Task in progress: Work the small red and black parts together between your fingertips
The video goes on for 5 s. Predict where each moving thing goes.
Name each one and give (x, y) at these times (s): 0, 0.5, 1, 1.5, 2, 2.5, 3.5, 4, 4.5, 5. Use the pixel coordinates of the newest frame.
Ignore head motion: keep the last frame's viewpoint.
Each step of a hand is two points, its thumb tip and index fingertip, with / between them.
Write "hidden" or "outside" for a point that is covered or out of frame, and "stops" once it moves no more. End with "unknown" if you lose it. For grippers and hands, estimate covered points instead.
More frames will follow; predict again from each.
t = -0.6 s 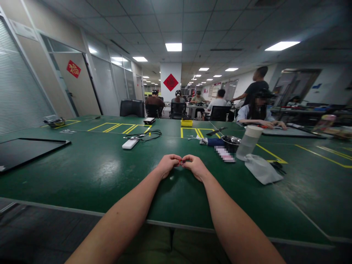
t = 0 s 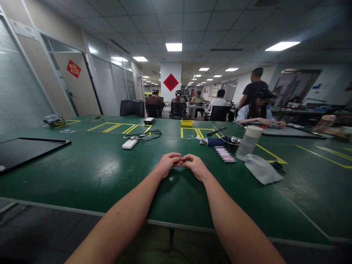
left hand: (181, 160)/(182, 156) (182, 161)/(182, 160) (176, 154)/(180, 159) stops
right hand: (183, 164)/(182, 160) (184, 160)/(184, 156) (192, 151)/(182, 160) (196, 150)/(183, 160) (196, 151)/(183, 160) (193, 151)/(182, 160) stops

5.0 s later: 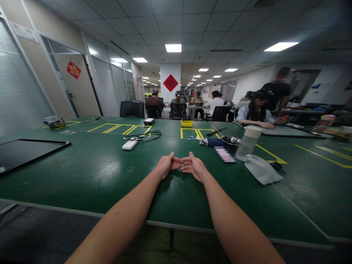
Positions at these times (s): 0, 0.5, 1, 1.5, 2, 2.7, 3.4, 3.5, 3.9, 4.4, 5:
left hand: (174, 153)/(180, 160) (174, 154)/(180, 160) (178, 158)/(180, 161) (181, 164)/(181, 162) (179, 163)/(182, 162) (179, 165)/(182, 161) (181, 165)/(181, 162) stops
right hand: (191, 152)/(182, 160) (189, 153)/(182, 160) (182, 161)/(181, 162) (182, 165)/(181, 161) (182, 166)/(182, 161) (182, 165)/(182, 161) (182, 163)/(184, 161) (183, 162)/(183, 160) (183, 161)/(185, 160) (183, 161)/(184, 162) (188, 154)/(186, 158)

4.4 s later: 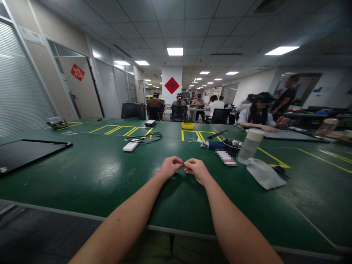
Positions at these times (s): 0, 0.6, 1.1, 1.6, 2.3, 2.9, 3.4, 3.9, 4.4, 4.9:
small red-orange part: hidden hidden hidden hidden hidden (121, 170) (121, 170) (121, 170) (185, 176) (184, 173)
small shiny black part: hidden (180, 164) (181, 160) hidden hidden (131, 170) (131, 170) (179, 167) hidden hidden
right hand: (184, 164)/(185, 164) (189, 156)/(187, 161) (193, 155)/(187, 160) (193, 155)/(186, 161) (193, 155)/(186, 161) (192, 155)/(185, 162) (192, 155)/(185, 162) (187, 166)/(190, 171) (182, 172)/(184, 174) (184, 173)/(183, 173)

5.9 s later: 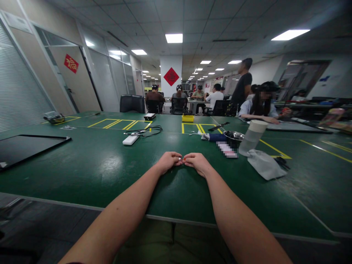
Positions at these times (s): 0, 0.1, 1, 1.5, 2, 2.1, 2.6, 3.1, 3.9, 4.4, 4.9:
left hand: (181, 161)/(183, 158) (181, 161)/(183, 157) (181, 160)/(182, 157) (180, 161)/(182, 157) (181, 162)/(183, 159) (181, 162)/(183, 158) (179, 153)/(182, 156) (180, 160)/(184, 157) (182, 161)/(184, 157) (178, 151)/(182, 156) (182, 159)/(184, 157)
right hand: (185, 162)/(184, 158) (185, 161)/(184, 158) (184, 160)/(184, 158) (185, 160)/(184, 157) (184, 161)/(184, 158) (184, 160)/(184, 158) (190, 150)/(185, 157) (184, 158)/(184, 158) (185, 160)/(184, 158) (186, 153)/(185, 158) (185, 161)/(184, 158)

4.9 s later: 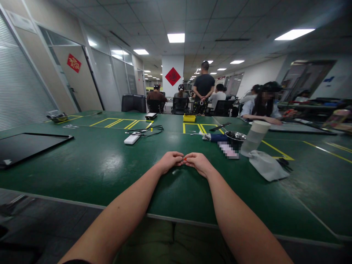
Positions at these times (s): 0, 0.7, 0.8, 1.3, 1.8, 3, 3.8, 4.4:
left hand: (183, 159)/(185, 157) (178, 151)/(183, 155) (180, 154)/(183, 155) (180, 160)/(182, 156) (179, 159)/(183, 156) (179, 153)/(183, 155) (179, 162)/(184, 156) (182, 162)/(184, 156)
right hand: (186, 161)/(185, 158) (187, 154)/(186, 158) (187, 156)/(186, 158) (185, 161)/(185, 158) (189, 154)/(186, 157) (188, 152)/(186, 157) (190, 151)/(187, 157) (185, 160)/(186, 158)

